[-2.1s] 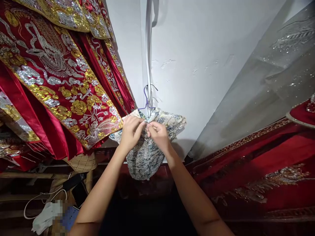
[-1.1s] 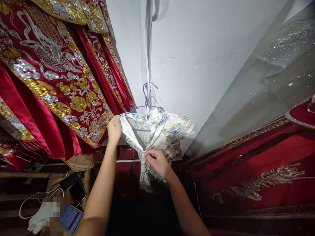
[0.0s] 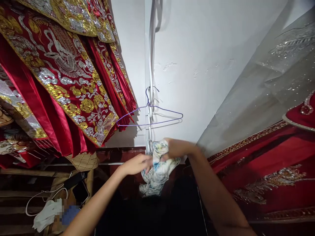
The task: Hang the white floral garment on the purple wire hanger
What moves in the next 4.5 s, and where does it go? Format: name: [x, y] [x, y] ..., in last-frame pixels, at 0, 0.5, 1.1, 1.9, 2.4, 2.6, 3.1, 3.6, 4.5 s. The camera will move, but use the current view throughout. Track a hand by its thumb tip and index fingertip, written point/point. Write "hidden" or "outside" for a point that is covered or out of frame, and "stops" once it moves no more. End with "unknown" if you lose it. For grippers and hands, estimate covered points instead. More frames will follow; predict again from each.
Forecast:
white floral garment: [158, 168] [156, 165] [145, 158] [152, 149] [159, 148] [159, 149] [153, 150] [132, 186] [153, 153]
purple wire hanger: [149, 113] [149, 113] [149, 113] [158, 119] [153, 117] [152, 117] [142, 122] [148, 157] [144, 128]
right hand: [161, 160]/[158, 156] [157, 137]/[158, 139] [169, 136]/[163, 134] [184, 136]/[188, 117] unknown

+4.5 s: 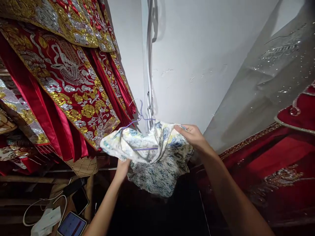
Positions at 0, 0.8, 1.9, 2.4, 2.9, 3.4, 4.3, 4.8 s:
white floral garment: [154, 156] [155, 146] [142, 149] [145, 149] [158, 145] [159, 151] [156, 157] [156, 170]
purple wire hanger: [144, 131] [152, 114] [154, 118] stops
left hand: [132, 154]/[131, 149] [133, 151]/[134, 148] [143, 174]/[138, 164] [140, 167]/[126, 159] [160, 168]/[162, 172] [156, 128]/[155, 129] [138, 144]/[137, 147] [153, 159]/[153, 159]
right hand: [176, 127]/[176, 132] [191, 115]/[190, 119] [158, 157]/[156, 164] [152, 161]/[152, 171] [160, 119]/[159, 125] [158, 128]/[156, 136] [156, 151]/[157, 161] [162, 138]/[159, 135]

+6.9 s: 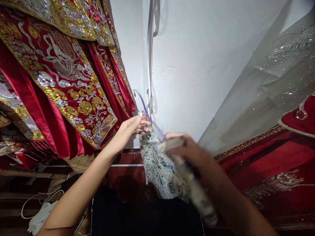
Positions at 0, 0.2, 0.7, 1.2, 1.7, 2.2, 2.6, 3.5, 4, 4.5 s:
white floral garment: [167, 172] [145, 191] [144, 152] [154, 150] [145, 142] [146, 141] [146, 149] [154, 146] [157, 164] [141, 163]
purple wire hanger: [153, 126] [143, 147] [137, 113] [142, 117] stops
left hand: [145, 121]/[151, 120] [149, 145]/[153, 145] [122, 115]/[122, 108] [141, 146]/[140, 148] [139, 157]/[138, 157] [149, 162]/[149, 163] [144, 141]/[144, 134] [140, 141]/[141, 142] [149, 156]/[148, 160] [118, 152]/[118, 152]
right hand: [159, 158]/[159, 155] [152, 166]/[151, 160] [177, 113]/[173, 118] [190, 130]/[192, 128] [145, 156]/[147, 162] [150, 143]/[152, 148] [149, 124]/[148, 128] [152, 150]/[152, 152] [157, 137]/[151, 134] [161, 139]/[157, 125]

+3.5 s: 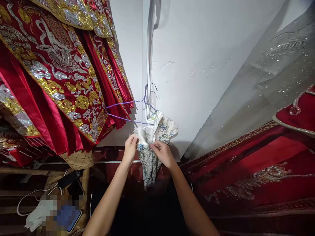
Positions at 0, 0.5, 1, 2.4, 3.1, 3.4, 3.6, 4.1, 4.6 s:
white floral garment: [154, 143] [156, 160] [140, 159] [146, 157] [149, 141] [149, 145] [154, 145] [145, 148] [150, 144]
purple wire hanger: [140, 110] [140, 110] [140, 110] [153, 116] [151, 113] [147, 113] [148, 113] [143, 112] [143, 109]
left hand: [139, 138]/[140, 139] [148, 152]/[148, 157] [117, 149]/[117, 149] [121, 126]/[121, 126] [124, 120]/[128, 119] [119, 115]/[120, 112] [127, 113]/[130, 112] [121, 110]/[123, 110] [122, 109]/[123, 110]
right hand: [151, 146]/[151, 149] [156, 134]/[151, 131] [160, 136]/[156, 122] [161, 135]/[161, 136] [176, 119]/[183, 107] [180, 124]/[181, 124] unknown

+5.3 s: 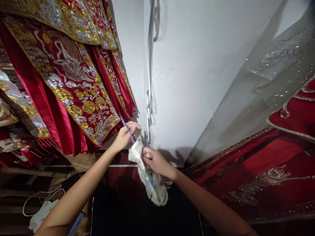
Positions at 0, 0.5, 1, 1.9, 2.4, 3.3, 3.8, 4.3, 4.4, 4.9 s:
white floral garment: [150, 172] [117, 185] [150, 153] [143, 143] [146, 143] [152, 143] [147, 144] [152, 172] [149, 170] [146, 162]
purple wire hanger: [133, 139] [130, 142] [155, 120] [153, 118] stops
left hand: [135, 127]/[141, 130] [139, 131]/[151, 133] [116, 130]/[128, 133] [130, 154]/[131, 151] [147, 166]/[145, 159] [152, 124]/[154, 124] [113, 137]/[114, 141] [156, 143]/[158, 145] [153, 145]/[156, 145] [127, 158]/[127, 160]
right hand: [142, 156]/[145, 158] [158, 135]/[156, 129] [198, 121]/[184, 122] [152, 153]/[150, 159] [146, 162]/[146, 170] [154, 125]/[153, 131] [150, 152]/[149, 160] unknown

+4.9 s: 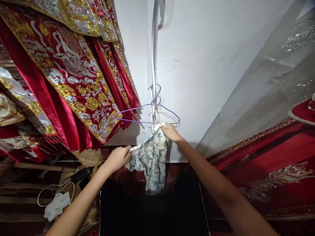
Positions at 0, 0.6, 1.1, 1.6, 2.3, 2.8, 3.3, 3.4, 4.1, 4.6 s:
white floral garment: [152, 157] [153, 145] [162, 147] [160, 148] [147, 185] [146, 154] [155, 141] [157, 140] [145, 135] [150, 139]
purple wire hanger: [152, 112] [166, 116] [158, 115] [155, 114] [138, 146] [139, 123] [140, 110] [145, 107] [152, 112] [152, 112]
left hand: [132, 154]/[132, 156] [137, 123]/[140, 119] [133, 115]/[133, 114] [134, 116]/[133, 113] [150, 143]/[151, 133] [126, 118]/[123, 106] [141, 133]/[136, 132] [143, 134]/[140, 138] [146, 149]/[147, 152] [151, 163]/[151, 164]
right hand: [163, 126]/[158, 124] [180, 136]/[176, 136] [196, 130]/[194, 130] [196, 116]/[182, 122] [164, 164]/[156, 152] [176, 121]/[175, 127] [180, 104]/[178, 106] [180, 102]/[178, 105] [155, 146]/[154, 153] [150, 161]/[150, 170]

